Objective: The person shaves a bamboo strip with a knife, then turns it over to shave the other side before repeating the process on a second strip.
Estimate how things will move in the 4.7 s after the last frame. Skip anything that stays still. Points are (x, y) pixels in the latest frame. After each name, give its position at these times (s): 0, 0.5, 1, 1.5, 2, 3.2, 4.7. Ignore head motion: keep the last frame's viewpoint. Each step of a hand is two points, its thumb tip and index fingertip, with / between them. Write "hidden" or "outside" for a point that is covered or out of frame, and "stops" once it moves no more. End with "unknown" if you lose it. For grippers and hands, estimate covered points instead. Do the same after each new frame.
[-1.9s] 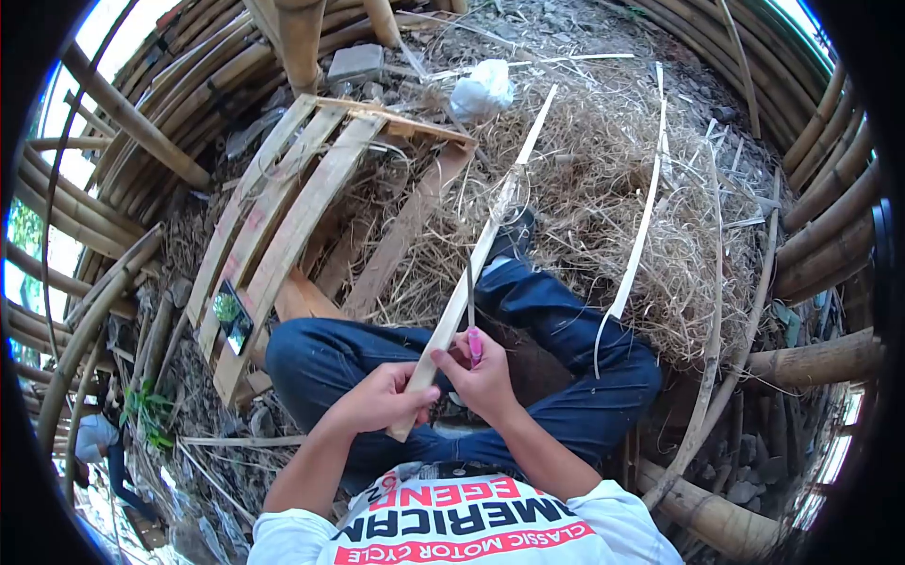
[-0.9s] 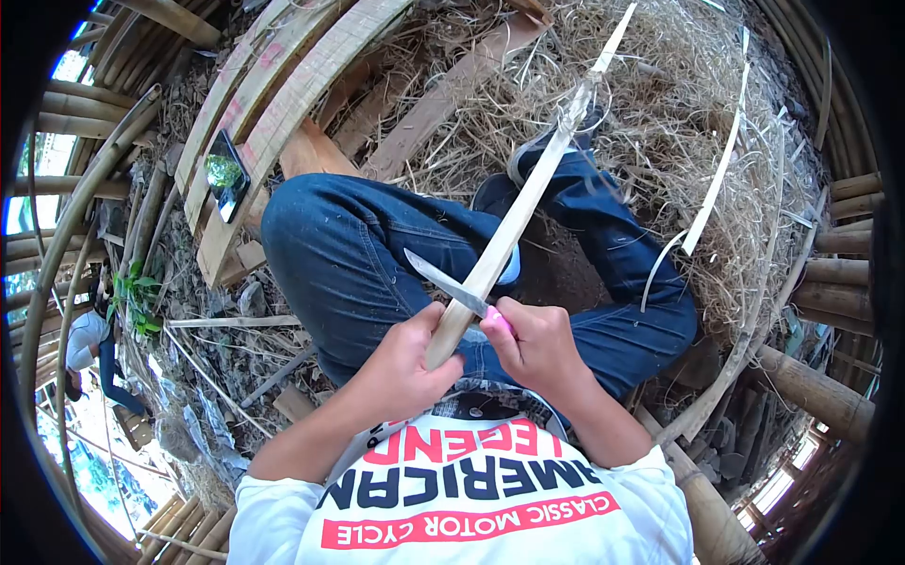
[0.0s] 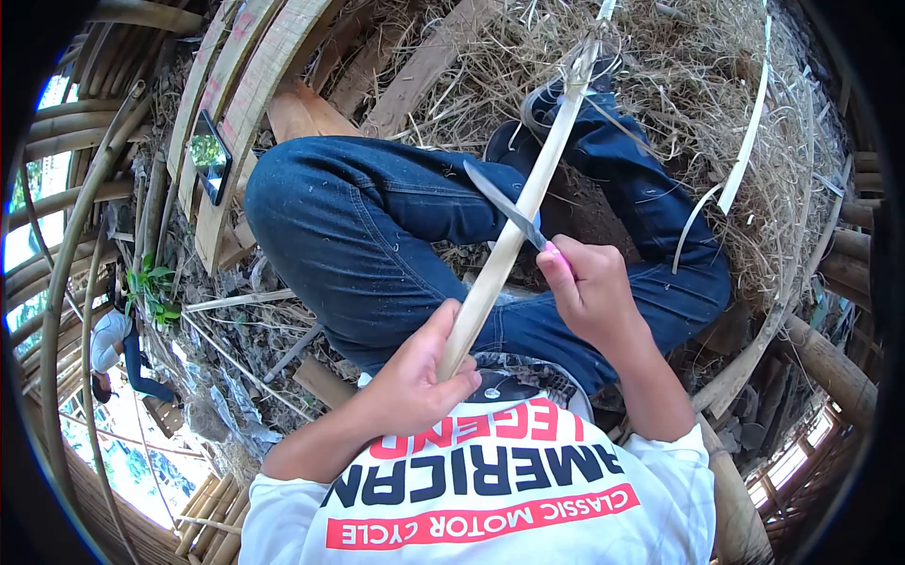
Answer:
long bamboo strip: (534, 191) (521, 211) (511, 216) (513, 226) stops
knife with pink handle: (523, 223) (518, 212) (502, 221) (498, 244) (511, 218) (463, 285) (491, 237)
left hand: (482, 374)/(484, 329) (475, 390)/(473, 344) (468, 388)/(469, 347) (472, 390)/(476, 350) (468, 391)/(472, 357) (471, 398)/(478, 342) (468, 401)/(468, 364)
right hand: (528, 258)/(545, 269) (528, 249)/(549, 265) (512, 268)/(531, 270) (511, 273)/(533, 284) (517, 255)/(540, 265) (479, 304)/(514, 305) (504, 263)/(527, 276)

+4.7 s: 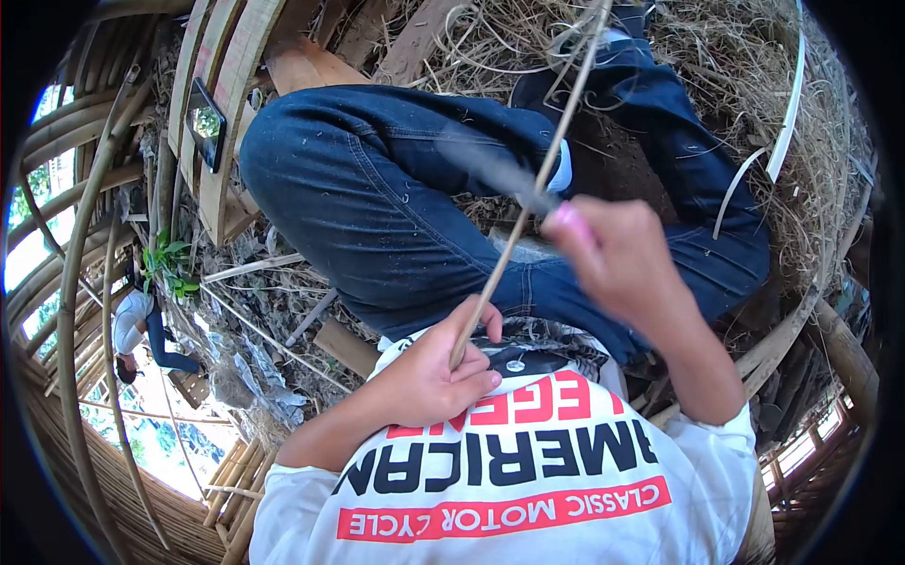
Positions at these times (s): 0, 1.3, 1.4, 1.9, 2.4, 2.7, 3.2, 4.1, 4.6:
knife with pink handle: (523, 189) (537, 202) (496, 264) (504, 261) (517, 249) (541, 206) (493, 267) (492, 284) (557, 162)
left hand: (495, 379)/(497, 336) (481, 358)/(497, 322) (487, 351)/(494, 314) (502, 321)/(506, 327) (492, 328)/(504, 333) (488, 336)/(497, 338) (486, 332)/(490, 333) (484, 343)/(486, 343) (482, 342)/(484, 341)
right hand: (539, 221)/(565, 236) (544, 242)/(576, 249) (521, 292)/(553, 285) (516, 293)/(556, 286) (529, 273)/(572, 271) (547, 236)/(587, 243) (511, 291)/(557, 287) (513, 305)/(551, 297) (567, 189)/(587, 209)

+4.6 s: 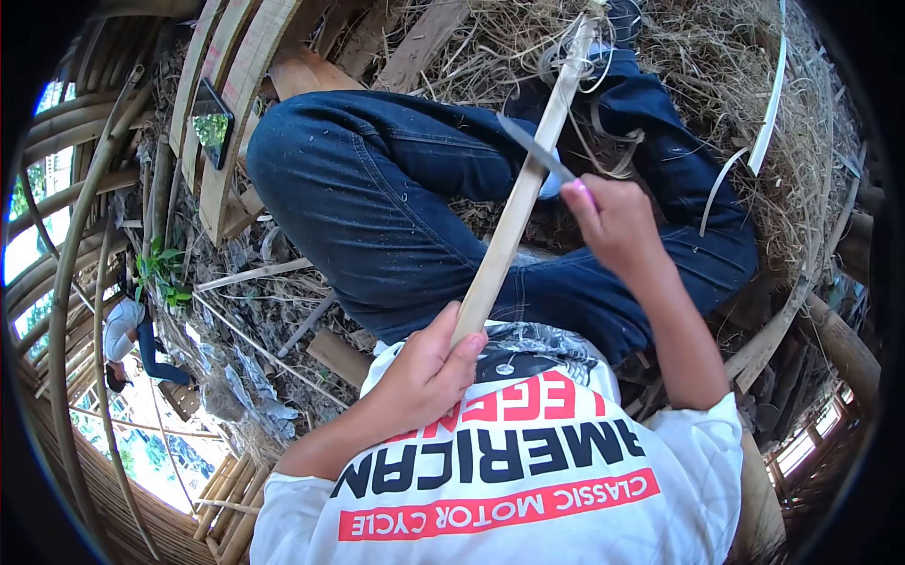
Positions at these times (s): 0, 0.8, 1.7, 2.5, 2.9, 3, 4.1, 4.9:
long bamboo strip: (533, 172) (522, 161) (520, 165) (512, 174) (520, 170) (512, 172) (530, 165) (541, 177)
knife with pink handle: (549, 161) (554, 107) (474, 256) (535, 165) (475, 243) (524, 178) (493, 260) (508, 241)
left hand: (481, 332)/(482, 332) (469, 330)/(475, 322) (463, 328)/(461, 327) (461, 332)/(452, 329) (464, 331)/(456, 329) (459, 330)/(451, 330) (483, 337)/(479, 323) (507, 344)/(498, 333)
right hand: (559, 185)/(578, 205) (569, 129)/(573, 152) (495, 269)/(539, 261) (545, 189)/(572, 203) (490, 260)/(533, 258) (531, 204)/(562, 213) (521, 281)/(533, 267) (534, 248)/(544, 245)

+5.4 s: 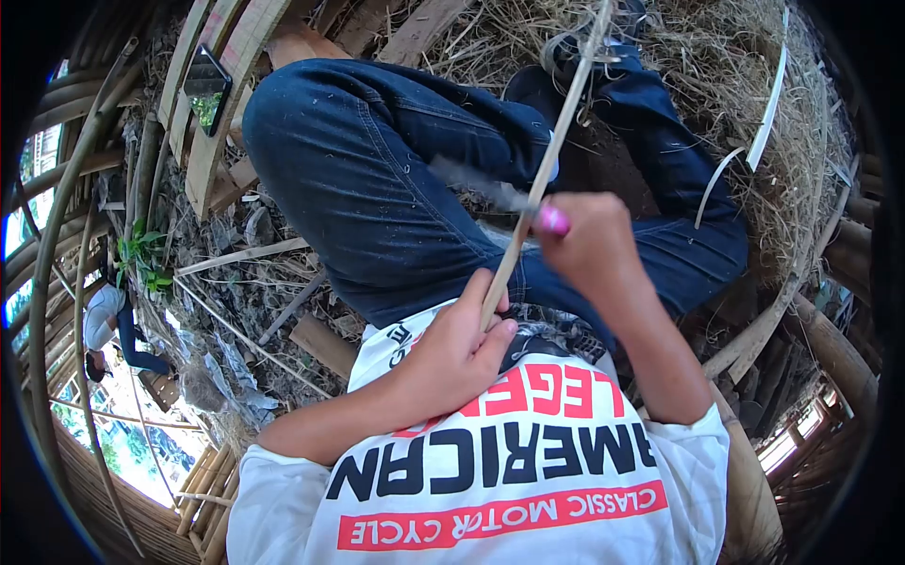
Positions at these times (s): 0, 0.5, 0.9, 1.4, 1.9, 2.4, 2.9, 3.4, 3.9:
long bamboo strip: (549, 161) (542, 168) (537, 179) (534, 183) (528, 187) (543, 169) (536, 172) (522, 181) (516, 189)
knife with pink handle: (512, 199) (503, 194) (506, 184) (497, 237) (511, 202) (581, 153) (562, 132) (526, 159) (521, 169)
right hand: (539, 220)/(548, 220) (535, 208)/(545, 204) (545, 196)/(560, 203) (535, 247)/(545, 246) (548, 220)/(559, 222) (597, 188)/(611, 185) (585, 154)/(578, 179) (554, 167)/(555, 182) (552, 176)/(555, 192)

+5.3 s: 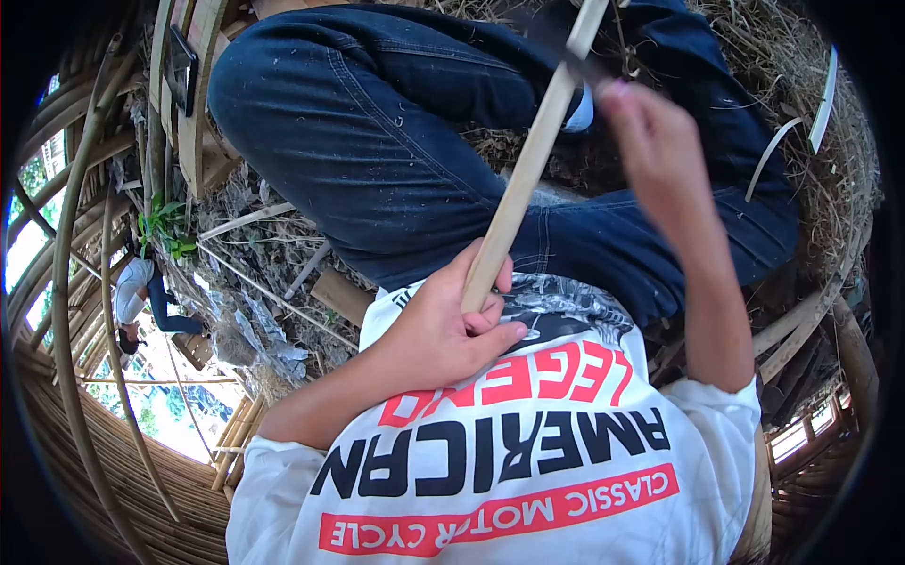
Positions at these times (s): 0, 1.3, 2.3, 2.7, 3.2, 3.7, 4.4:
long bamboo strip: (534, 154) (540, 156) (537, 150) (540, 138) (543, 139) (543, 144) (558, 121)
knife with pink handle: (580, 68) (510, 162) (500, 152) (559, 88) (541, 102) (529, 137) (610, 79)
left hand: (521, 329)/(506, 288) (517, 331)/(503, 286) (507, 334)/(492, 290) (510, 329)/(496, 283) (512, 323)/(496, 284) (512, 330)/(497, 284) (485, 291)/(477, 266)
right hand: (602, 96)/(603, 119) (553, 173)/(548, 179) (547, 154)/(542, 161) (586, 99)/(588, 131) (577, 122)/(591, 139) (554, 176)/(596, 177) (622, 117)/(656, 139)

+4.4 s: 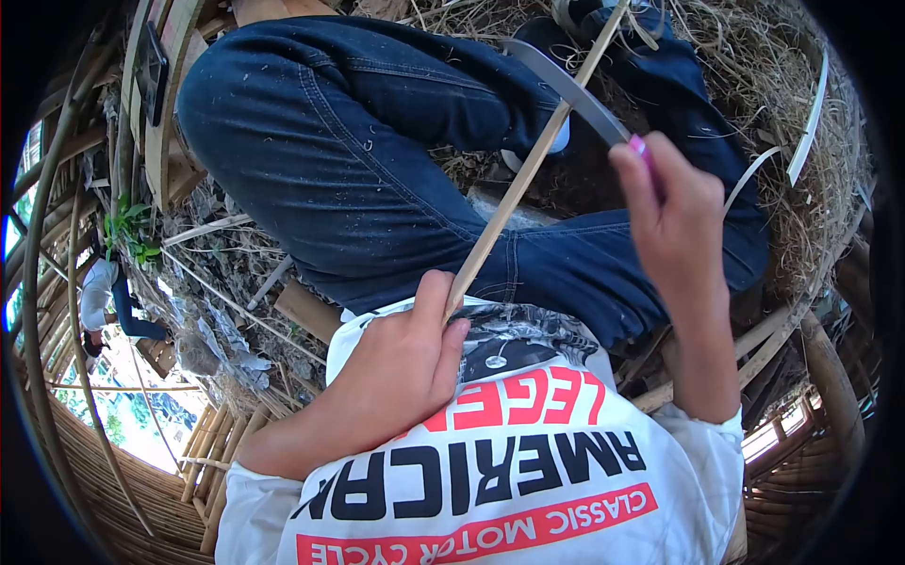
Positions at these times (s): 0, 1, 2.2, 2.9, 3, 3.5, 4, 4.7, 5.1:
long bamboo strip: (537, 154) (540, 138) (529, 159) (510, 178) (512, 175) (512, 178) (512, 181) (519, 153) (532, 150)
knife with pink handle: (597, 116) (546, 153) (555, 136) (542, 155) (543, 152) (540, 157) (536, 166) (523, 172) (550, 150)
left hand: (456, 325)/(448, 300) (499, 336)/(463, 336) (455, 339)/(441, 322) (467, 342)/(435, 319) (468, 341)/(436, 318) unknown
right hand: (605, 157)/(637, 179) (576, 179)/(577, 186) (578, 163)/(572, 191) (563, 177)/(565, 223) (564, 175)/(571, 223) (567, 178)/(581, 227) (567, 181)/(581, 233) (551, 186)/(560, 236) (580, 175)/(570, 204)

